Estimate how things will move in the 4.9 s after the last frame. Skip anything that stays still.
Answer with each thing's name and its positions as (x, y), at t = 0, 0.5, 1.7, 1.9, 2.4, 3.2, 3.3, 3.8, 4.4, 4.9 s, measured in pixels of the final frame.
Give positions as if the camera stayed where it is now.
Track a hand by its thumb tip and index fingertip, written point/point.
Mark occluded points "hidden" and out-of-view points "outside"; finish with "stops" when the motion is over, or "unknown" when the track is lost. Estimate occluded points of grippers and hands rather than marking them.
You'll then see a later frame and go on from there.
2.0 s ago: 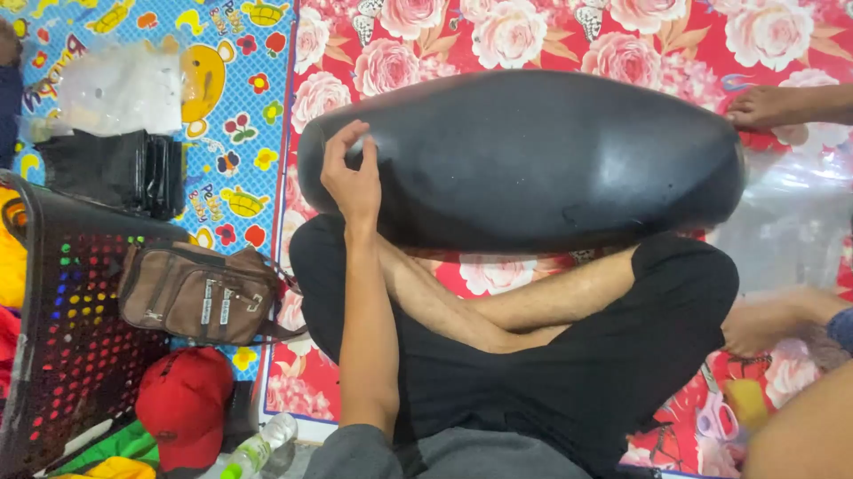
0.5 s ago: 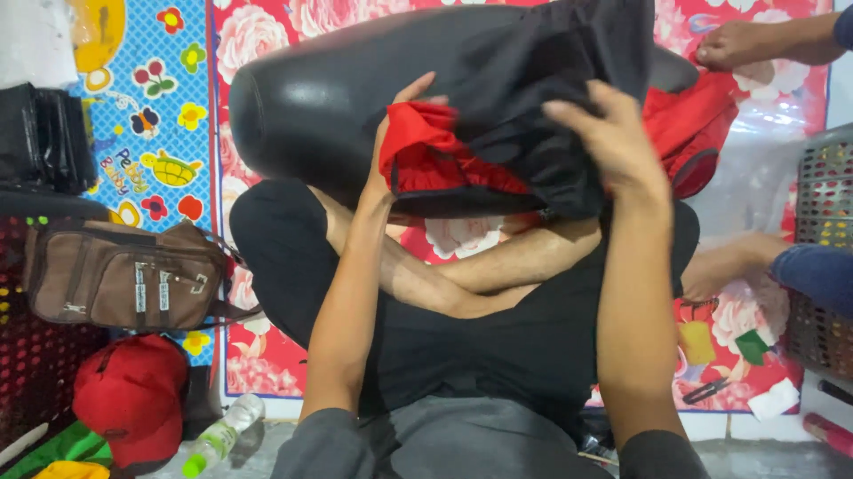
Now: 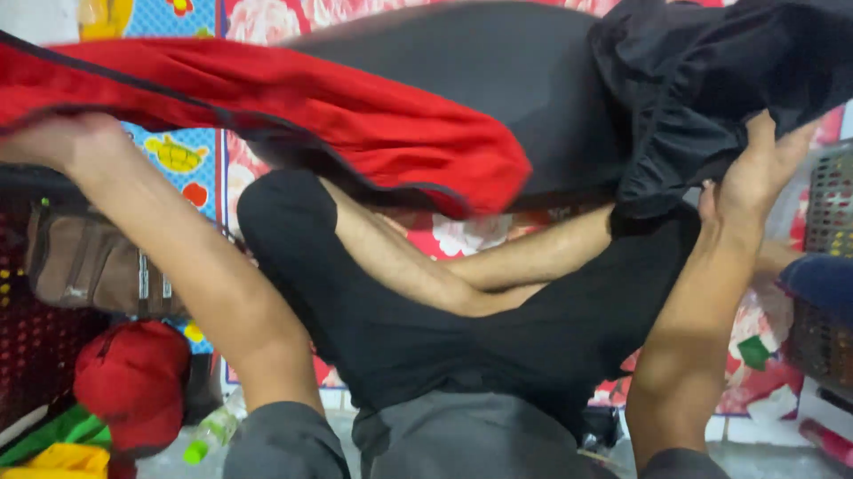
red fabric seat cover: (300, 109) (371, 156) (273, 156) stops
black fabric seat cover: (706, 93) (572, 113) (542, 151) (540, 138) (518, 160) (510, 157) (511, 156) (515, 156) (545, 148) (518, 124)
left hand: outside/(8, 48) (327, 143)/(293, 73) (476, 148)/(462, 90) (464, 135)/(466, 97) (442, 124)/(429, 125) (447, 105)/(432, 102) (449, 104)/(434, 102) (398, 94)/(407, 94) (343, 53)/(329, 45) (297, 104)/(272, 78)
right hand: (754, 123)/(801, 82) (554, 142)/(559, 116) (587, 131)/(583, 99) (602, 117)/(597, 64) (624, 123)/(644, 115) (581, 162)/(613, 124) (582, 161)/(613, 125) (657, 160)/(670, 183) (771, 161)/(795, 187) (763, 188)/(816, 162)

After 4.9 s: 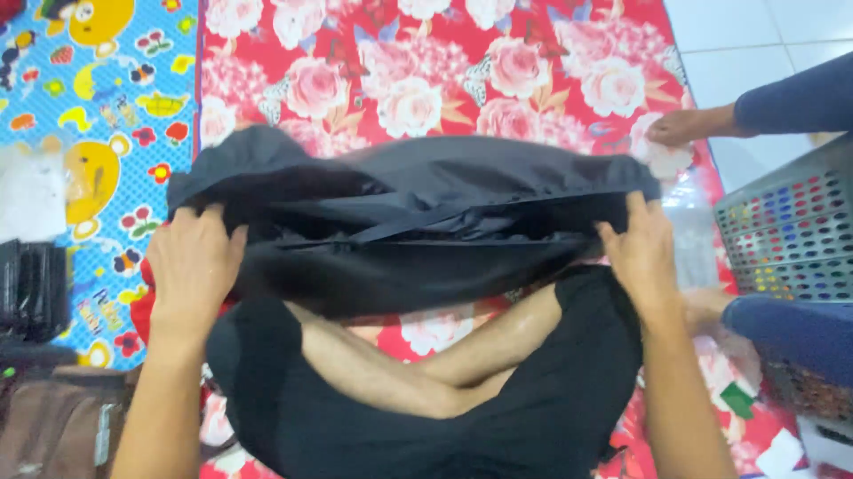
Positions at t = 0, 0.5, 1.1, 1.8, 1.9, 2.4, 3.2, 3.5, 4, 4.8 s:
left hand: (233, 226)/(211, 210) (285, 255)/(261, 226) (288, 249)/(260, 211) (302, 226)/(273, 207) (305, 236)/(274, 221) (300, 249)/(282, 211) (288, 238)/(269, 201) (297, 236)/(277, 198) (291, 241)/(272, 194) (296, 236)/(283, 196)
right hand: (599, 228)/(621, 204) (572, 237)/(600, 209) (554, 240)/(587, 224) (560, 230)/(581, 227) (562, 231)/(582, 229) (569, 241)/(593, 225) (552, 225)/(554, 225) (548, 95)/(526, 132) (461, 93)/(487, 100) (539, 218)/(547, 220)

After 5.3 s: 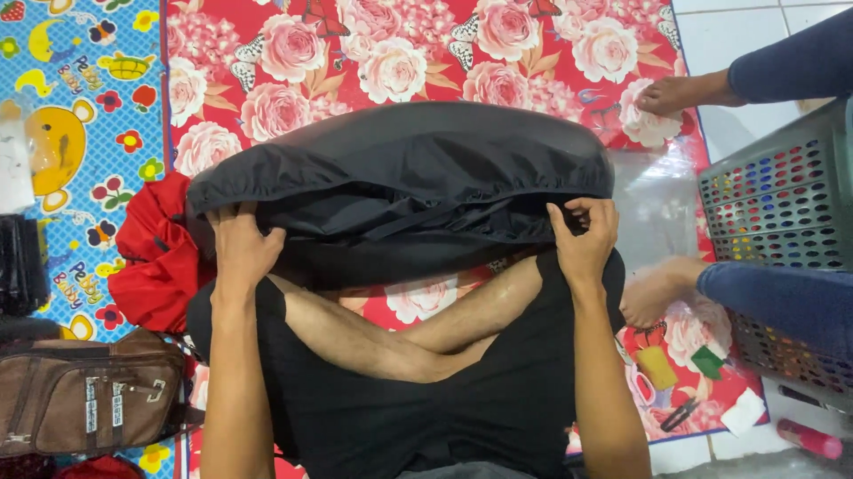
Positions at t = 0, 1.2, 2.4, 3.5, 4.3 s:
black fabric seat cover: (400, 197) (415, 188) (400, 223) (430, 197) (424, 217)
left hand: (272, 227)/(258, 189) (213, 256)/(167, 153) (356, 270)/(356, 262) (341, 161)/(342, 156) (424, 224)/(384, 158)
right hand: (551, 204)/(567, 209) (669, 182)/(676, 132) (568, 227)/(583, 224) (557, 136)/(550, 139) (485, 177)/(478, 180)

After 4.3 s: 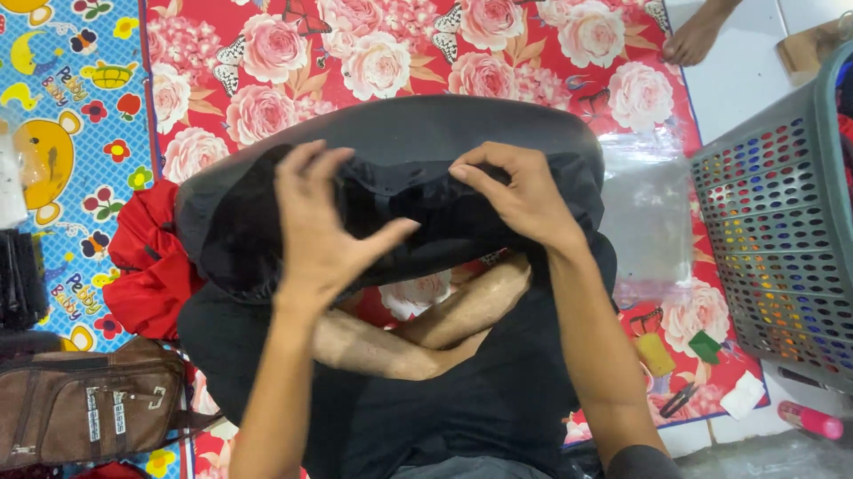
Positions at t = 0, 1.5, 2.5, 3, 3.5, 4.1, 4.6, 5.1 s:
black fabric seat cover: (400, 213) (384, 191) (374, 155) (371, 151) (377, 157) (382, 159) (366, 164) (356, 178)
left hand: (401, 221)/(351, 154) (381, 173)/(363, 189) (349, 140)/(366, 155) (357, 155)/(361, 157) (348, 143)/(336, 145) (320, 145)/(330, 146) (255, 213)/(255, 207) (314, 172)/(322, 172)
right hand: (462, 167)/(455, 170) (407, 182)/(400, 186) (399, 146)/(407, 162) (377, 150)/(397, 160) (439, 146)/(431, 142) (455, 128)/(454, 141) (545, 133)/(535, 144) (503, 129)/(493, 145)

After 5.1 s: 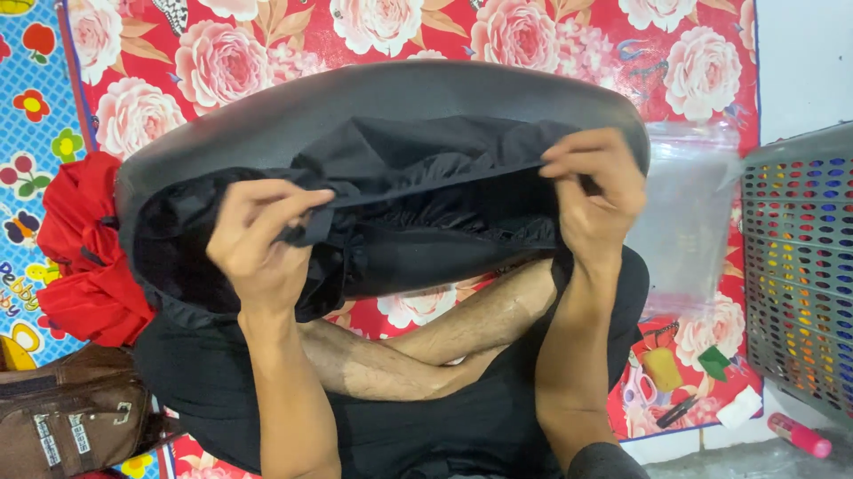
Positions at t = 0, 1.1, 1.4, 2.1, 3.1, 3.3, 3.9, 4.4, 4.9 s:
black fabric seat cover: (367, 206) (370, 209) (375, 207) (389, 191) (376, 184) (376, 176) (385, 188) (370, 203) (379, 212)
left hand: (309, 198)/(320, 199) (295, 193)/(297, 210) (332, 239)/(337, 207) (303, 199)/(302, 194) (327, 194)/(327, 200) (285, 199)/(281, 203) (250, 215)/(248, 230) (341, 215)/(347, 222) (280, 204)/(283, 224)
right hand: (565, 146)/(550, 169) (566, 161)/(573, 186) (516, 177)/(512, 171) (494, 213)/(487, 210) (524, 168)/(522, 173) (535, 177)/(545, 181) (568, 178)/(586, 178) (541, 177)/(531, 193) (557, 155)/(566, 186)

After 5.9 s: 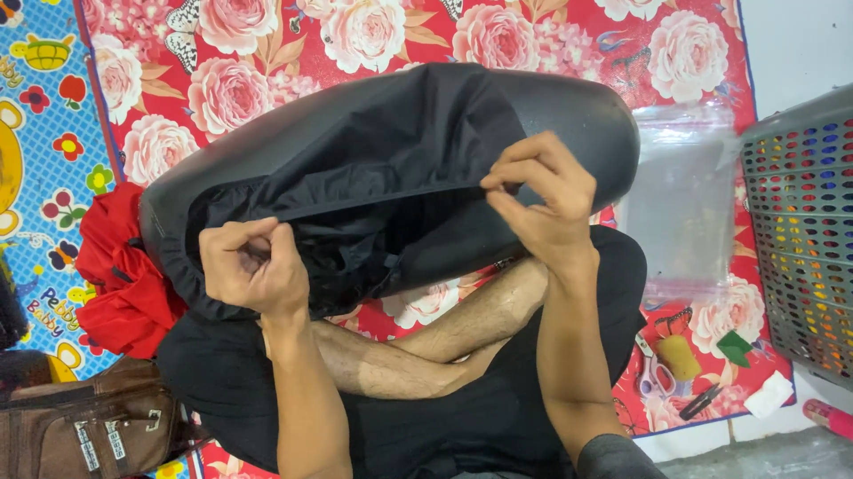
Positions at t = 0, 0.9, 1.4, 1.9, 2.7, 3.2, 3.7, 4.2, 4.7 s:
black fabric seat cover: (360, 193) (350, 187) (405, 192) (412, 189) (433, 215) (433, 224) (435, 216) (406, 214) (367, 206)
left hand: (267, 216)/(276, 214) (266, 230)/(263, 239) (259, 230)/(262, 233) (254, 220)/(262, 218) (331, 225)/(337, 222) (282, 224)/(289, 244) (312, 219)/(323, 205) (360, 244)/(315, 227) (285, 214)/(286, 225)
right hand: (491, 168)/(484, 178) (451, 180)/(446, 211) (523, 155)/(524, 156) (526, 158)/(510, 161) (474, 185)/(471, 184) (502, 155)/(506, 193) (494, 180)/(480, 181) (461, 176)/(464, 189) (374, 227)/(400, 220)

